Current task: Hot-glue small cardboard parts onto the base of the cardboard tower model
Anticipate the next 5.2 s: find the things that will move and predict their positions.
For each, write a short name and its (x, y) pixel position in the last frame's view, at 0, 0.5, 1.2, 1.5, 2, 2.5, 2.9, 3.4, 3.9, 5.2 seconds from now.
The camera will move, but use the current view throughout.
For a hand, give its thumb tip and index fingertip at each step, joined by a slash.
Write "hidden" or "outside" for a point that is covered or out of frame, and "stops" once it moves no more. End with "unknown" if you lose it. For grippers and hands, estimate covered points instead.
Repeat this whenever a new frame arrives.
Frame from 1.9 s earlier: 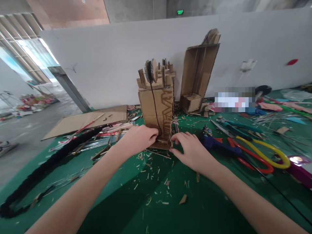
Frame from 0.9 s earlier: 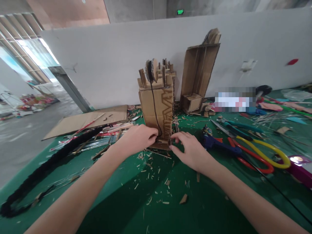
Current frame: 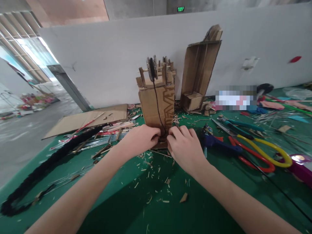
right hand: (172, 141)/(171, 142) (172, 140)/(170, 142) (168, 144)/(167, 140) (166, 143)/(165, 143) (166, 142)/(165, 141) (166, 141)/(165, 142) (163, 143)/(164, 139) (164, 142)/(163, 141) (162, 141)/(161, 142) (160, 141)/(161, 143)

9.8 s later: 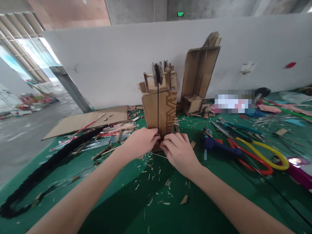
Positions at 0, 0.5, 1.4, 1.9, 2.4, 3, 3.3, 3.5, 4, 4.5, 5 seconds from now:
blue hot glue gun: (214, 144) (214, 144) (214, 144) (214, 144) (210, 142) (181, 168) (180, 169) (180, 169) (185, 170) (188, 170) (206, 142)
right hand: (163, 144)/(163, 146) (171, 140)/(169, 141) (167, 159)/(169, 163) (180, 168)/(183, 167) (222, 146)/(218, 142) (191, 161)/(186, 160) (192, 161)/(187, 162) (193, 161)/(188, 162) (193, 164)/(185, 158) (200, 161)/(189, 155) (211, 146)/(210, 137)

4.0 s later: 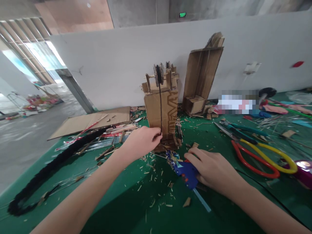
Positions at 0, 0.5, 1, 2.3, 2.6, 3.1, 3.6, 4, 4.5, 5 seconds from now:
blue hot glue gun: (188, 172) (191, 172) (209, 143) (213, 146) stops
right hand: (196, 166)/(188, 159) (203, 163)/(192, 157) (214, 147)/(213, 138) (170, 144)/(171, 145) (170, 144)/(171, 144) (165, 145)/(165, 144) (163, 145)/(165, 145) (164, 145)/(165, 144) (164, 144)/(165, 144) (164, 146)/(163, 145)

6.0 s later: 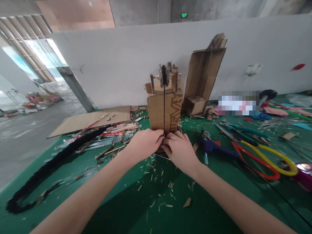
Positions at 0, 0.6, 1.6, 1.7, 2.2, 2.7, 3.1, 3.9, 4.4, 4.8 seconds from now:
left hand: (161, 137)/(158, 142) (161, 137)/(158, 141) (162, 138)/(158, 141) (162, 138)/(158, 141) (162, 138)/(160, 141) (157, 141)/(157, 144) (158, 141)/(157, 142) (157, 141)/(155, 143) (158, 143)/(158, 146) (159, 143)/(158, 146)

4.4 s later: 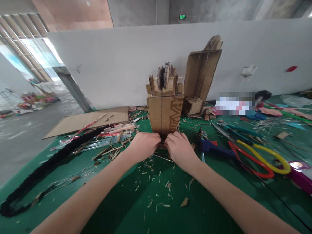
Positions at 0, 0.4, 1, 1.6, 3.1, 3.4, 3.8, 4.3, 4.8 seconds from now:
blue hot glue gun: (211, 147) (211, 147) (211, 147) (211, 147) hidden (206, 145) (206, 139) (184, 165) (182, 165)
left hand: (156, 143)/(155, 147) (157, 143)/(155, 146) (158, 142)/(156, 145) (159, 143)/(157, 146) (162, 142)/(159, 142) stops
right hand: (167, 144)/(167, 146) (166, 144)/(166, 146) (168, 144)/(167, 145) (167, 144)/(166, 144) (199, 143)/(192, 138) (219, 148)/(213, 145) (213, 147)/(210, 141) (186, 164)/(186, 161) (188, 164)/(186, 162)

